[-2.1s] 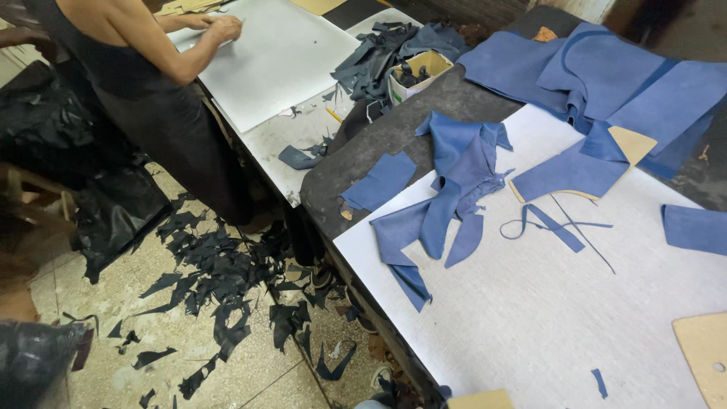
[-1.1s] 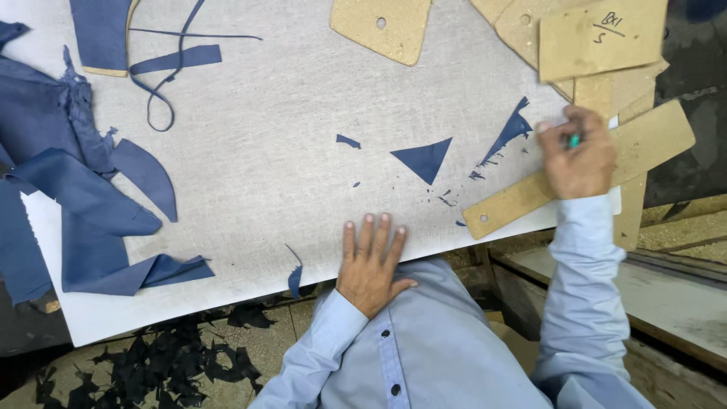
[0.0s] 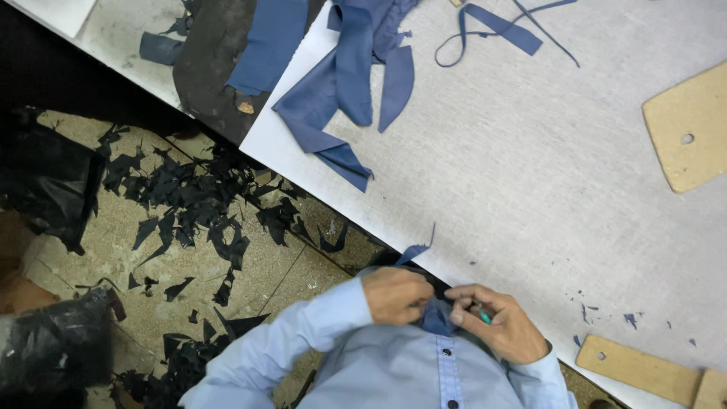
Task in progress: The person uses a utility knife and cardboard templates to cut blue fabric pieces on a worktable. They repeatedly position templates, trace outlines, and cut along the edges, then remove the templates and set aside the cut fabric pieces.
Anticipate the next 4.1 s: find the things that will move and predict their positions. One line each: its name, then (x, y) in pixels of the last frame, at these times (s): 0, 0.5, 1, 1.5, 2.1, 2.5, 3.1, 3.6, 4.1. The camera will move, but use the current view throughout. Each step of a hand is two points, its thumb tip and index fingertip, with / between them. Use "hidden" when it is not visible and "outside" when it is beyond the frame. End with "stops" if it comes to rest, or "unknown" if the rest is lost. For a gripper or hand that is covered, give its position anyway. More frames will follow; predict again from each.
teal utility knife: (482, 315) (487, 273) (487, 291) (406, 159) (476, 107) (549, 194) (506, 248) (545, 290) (647, 344)
large irregular blue fabric piece: (335, 80) (335, 80) (335, 80) (335, 80) (418, 59) (421, 87) (415, 57) (415, 136) (435, 179)
blue fabric panel with rounded tip: (353, 66) (357, 54) (278, 32) (290, 30) (310, 36) (305, 40) (273, 42) stops
curved pointed blue fabric scrap: (396, 86) (396, 86) (396, 86) (396, 86) (464, 138) (510, 173) hidden hidden hidden
left hand: (423, 298)/(423, 291) (374, 74)/(355, 76) (280, 35)/outside (286, 41)/(275, 4) (304, 40)/(301, 6) (299, 45)/(299, 12) (414, 156)/(420, 147) (433, 212)/(447, 175) (423, 169)/(419, 154)
right hand: (465, 305)/(462, 291) (461, 263)/(467, 247) (459, 277)/(469, 265) (379, 154)/(400, 137) (462, 106)/(468, 125) (534, 177)/(533, 196) (478, 232)/(491, 211) (511, 272)/(509, 261) (608, 317)/(606, 304)

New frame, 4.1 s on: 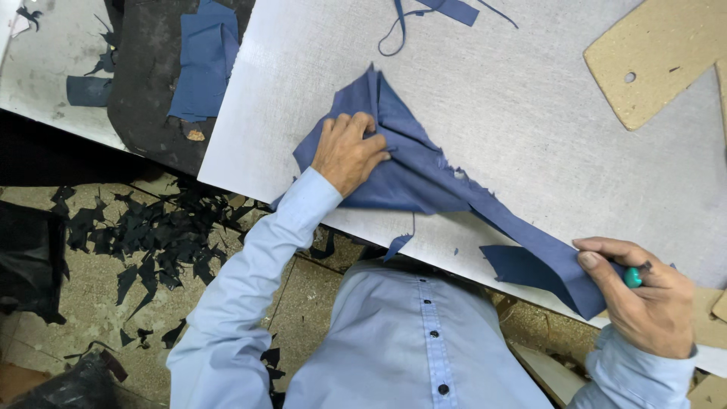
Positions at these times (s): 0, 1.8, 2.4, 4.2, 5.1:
teal utility knife: (633, 276) (704, 247) (698, 268) hidden (604, 219)
large irregular blue fabric piece: (403, 165) (442, 125) (443, 119) (612, 122) (496, 156)
left hand: (389, 157)/(382, 144) (379, 53)/(376, 9) (360, 141)/(361, 131) (403, 49)/(376, 22) (450, 218)/(436, 149)
right hand: (592, 260)/(588, 248) (674, 237)/(679, 234) (701, 223)/(709, 221) outside (575, 206)/(588, 213)

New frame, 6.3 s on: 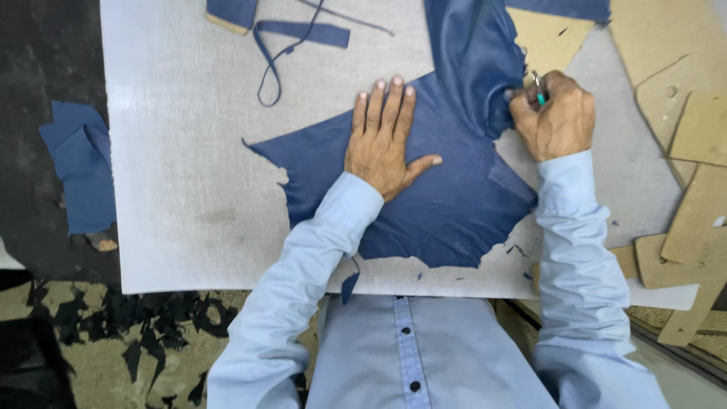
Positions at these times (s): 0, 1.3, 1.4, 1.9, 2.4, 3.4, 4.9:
teal utility knife: (540, 95) (551, 118) (565, 112) (587, 120) stops
notched cardboard template with hole: (551, 40) (551, 40) (551, 40) (551, 40) (551, 40) (551, 40) (698, 33)
wide rectangular blue fabric strip: (562, 8) (562, 8) (562, 8) (562, 8) (562, 8) (562, 8) outside
left hand: (443, 161)/(411, 89) (466, 218)/(441, 140) (397, 190)/(346, 127) (352, 198)/(294, 146) (271, 188)/(266, 152) (330, 197)/(297, 153) (335, 200)/(304, 154)
right hand: (523, 90)/(536, 104) (535, 123)/(548, 109) (549, 127)/(573, 101) (371, 185)/(393, 120) (299, 260)/(311, 176) outside outside

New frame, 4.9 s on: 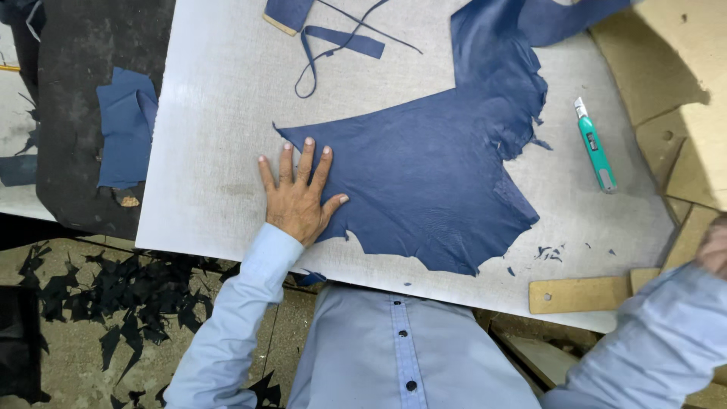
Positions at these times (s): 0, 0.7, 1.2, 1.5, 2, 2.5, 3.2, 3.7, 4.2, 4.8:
notched cardboard template with hole: (687, 74) (470, 201) (418, 197) (399, 183) (407, 180) (413, 170) (411, 157) (409, 157) (405, 149) (400, 152)
wide rectangular blue fabric strip: (562, 17) (529, 29) (529, 29) (529, 29) (529, 29) (529, 29) (529, 29) (529, 29) hidden hidden
left hand: (347, 198)/(326, 150) (411, 256)/(424, 244) (344, 220)/(329, 186) (342, 226)/(317, 191) (348, 237)/(317, 202) (333, 217)/(314, 187) (334, 209)/(316, 177) (345, 208)/(324, 178) (340, 213)/(327, 187) (337, 216)/(322, 190)
right hand: (723, 205)/outside (536, 220)/(522, 207) (504, 201)/(514, 187) (489, 198)/(505, 171) (487, 225)/(489, 213) (491, 217)/(491, 209) (486, 203)/(485, 193) (484, 196)/(483, 187) (492, 201)/(491, 191) (479, 217)/(480, 207)

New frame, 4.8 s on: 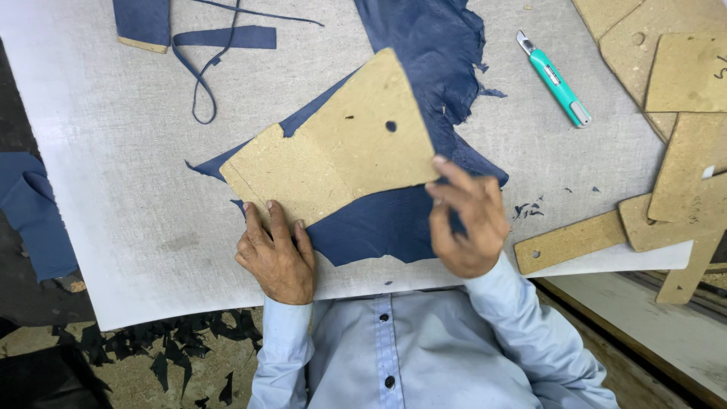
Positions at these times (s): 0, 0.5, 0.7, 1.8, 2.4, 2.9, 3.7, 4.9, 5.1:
large irregular blue fabric piece: (398, 204) (398, 204) (409, 188) (412, 185) (398, 204) stops
notched cardboard template with hole: (335, 145) (339, 141) (341, 139) (342, 135) (346, 138) (348, 136) (382, 110) (353, 145) (351, 143)
left hand: (299, 225)/(272, 205) (300, 224)/(272, 204) (309, 207)/(279, 187) (346, 190)/(292, 158) (346, 225)/(304, 192) (313, 241)/(269, 226) (264, 180)/(241, 159) (289, 241)/(272, 222) (287, 242)/(271, 222)
right hand: (440, 194)/(435, 186) (477, 124)/(491, 105) (450, 82)/(477, 72) (467, 110)/(493, 96) (499, 150)/(498, 143) (395, 173)/(391, 139) (472, 71)/(467, 48) (448, 139)/(456, 106) (445, 141)/(458, 105)

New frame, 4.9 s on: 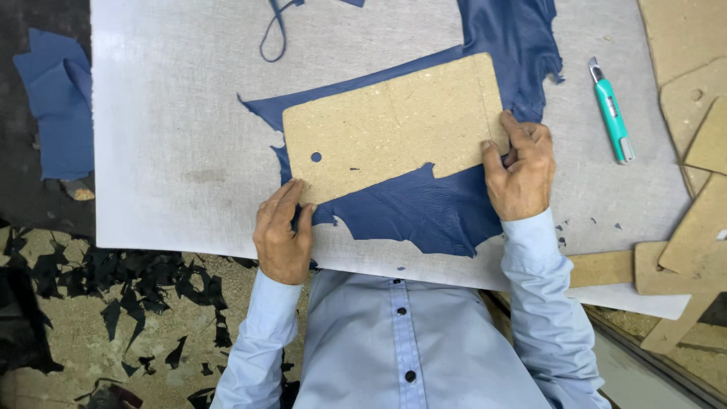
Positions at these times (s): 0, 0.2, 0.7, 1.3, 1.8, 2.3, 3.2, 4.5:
large irregular blue fabric piece: (432, 193) (432, 193) (432, 193) (432, 193) (432, 193) (432, 193) (432, 193) (473, 155)
notched cardboard template with hole: (395, 128) (395, 126) (387, 129) (396, 127) (407, 117) (401, 121) (395, 117) (403, 107)
left hand: (309, 206)/(299, 182) (306, 206)/(297, 182) (303, 207)/(300, 189) (308, 207)/(300, 185) (314, 195)/(304, 173) (309, 199)/(304, 177) (399, 178)/(381, 139) (468, 130)/(445, 101)
right hand: (488, 147)/(505, 116) (487, 146)/(509, 115) (489, 163)/(497, 145) (501, 162)/(504, 146) (512, 159)/(513, 143) (505, 159)/(509, 141) (508, 179)/(535, 160) (536, 51)/(535, 48)

